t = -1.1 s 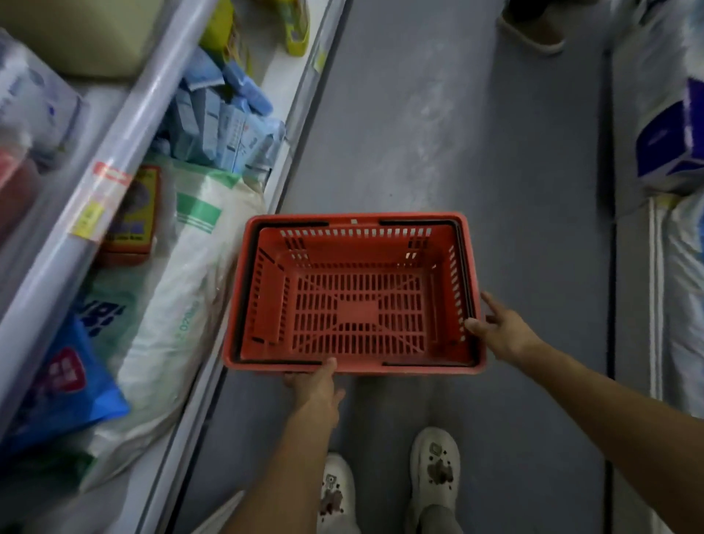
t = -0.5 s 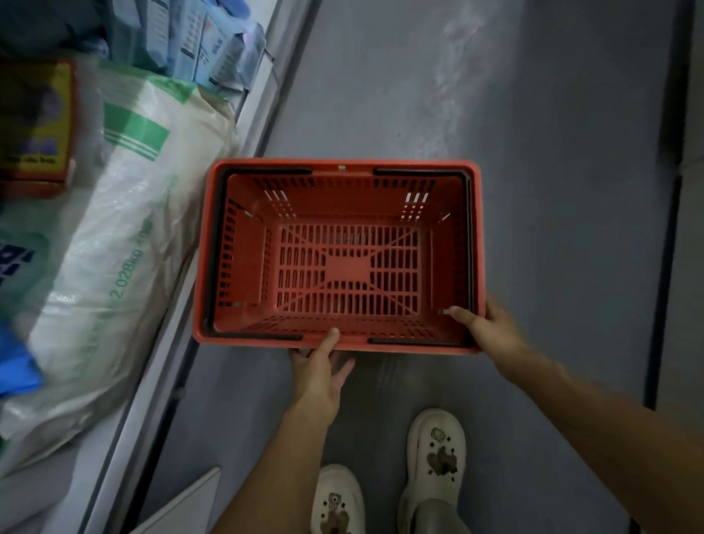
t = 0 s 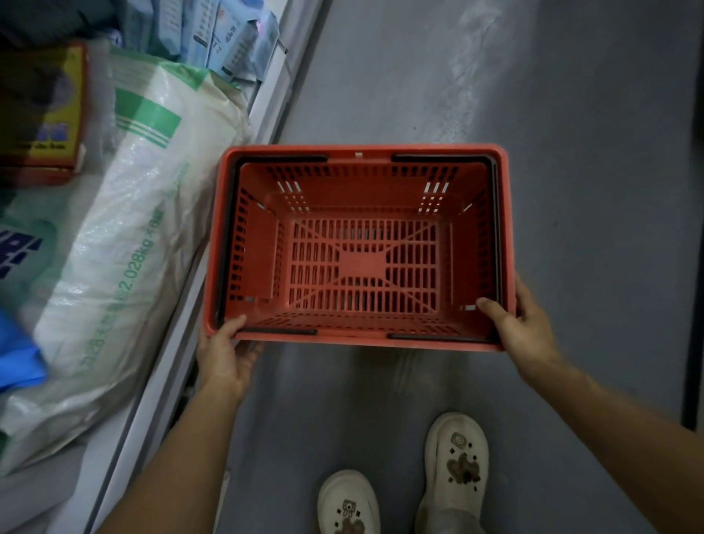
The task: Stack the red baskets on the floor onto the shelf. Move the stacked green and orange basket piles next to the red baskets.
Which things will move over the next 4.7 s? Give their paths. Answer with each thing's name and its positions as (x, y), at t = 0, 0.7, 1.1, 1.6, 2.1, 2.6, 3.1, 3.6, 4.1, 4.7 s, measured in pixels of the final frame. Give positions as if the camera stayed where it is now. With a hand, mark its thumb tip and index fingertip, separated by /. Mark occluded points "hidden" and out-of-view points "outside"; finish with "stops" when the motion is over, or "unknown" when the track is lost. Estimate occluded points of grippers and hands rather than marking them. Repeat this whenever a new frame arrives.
stacked red shopping baskets: (361, 248) (438, 333) outside hidden hidden hidden hidden hidden hidden hidden
left hand: (247, 318)/(226, 300) (222, 335)/(202, 309) unknown
right hand: (482, 301)/(498, 265) outside unknown

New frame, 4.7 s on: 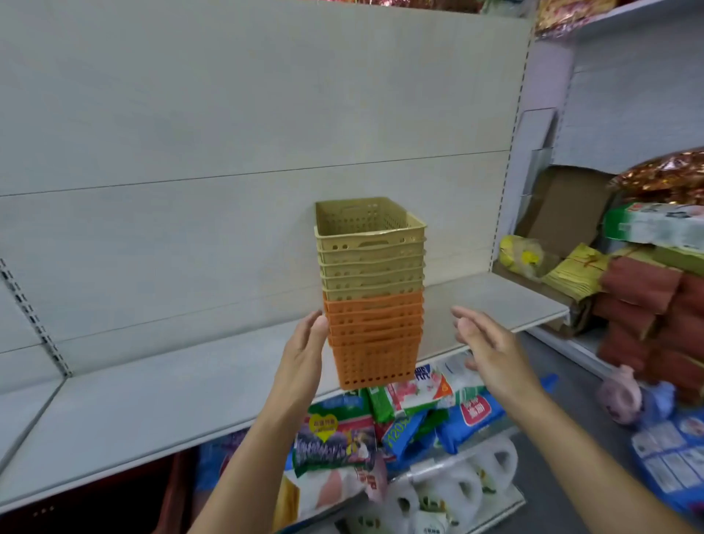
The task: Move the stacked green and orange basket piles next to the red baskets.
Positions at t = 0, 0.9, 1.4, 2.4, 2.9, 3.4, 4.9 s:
stack of green and orange baskets: (372, 293) (366, 300) (375, 327) outside outside outside outside
left hand: (325, 310)/(334, 305) (372, 274)/(358, 272) (432, 327)/(393, 314) unknown
right hand: (461, 317)/(448, 303) (446, 262)/(417, 258) (475, 297)/(452, 293) outside outside outside outside

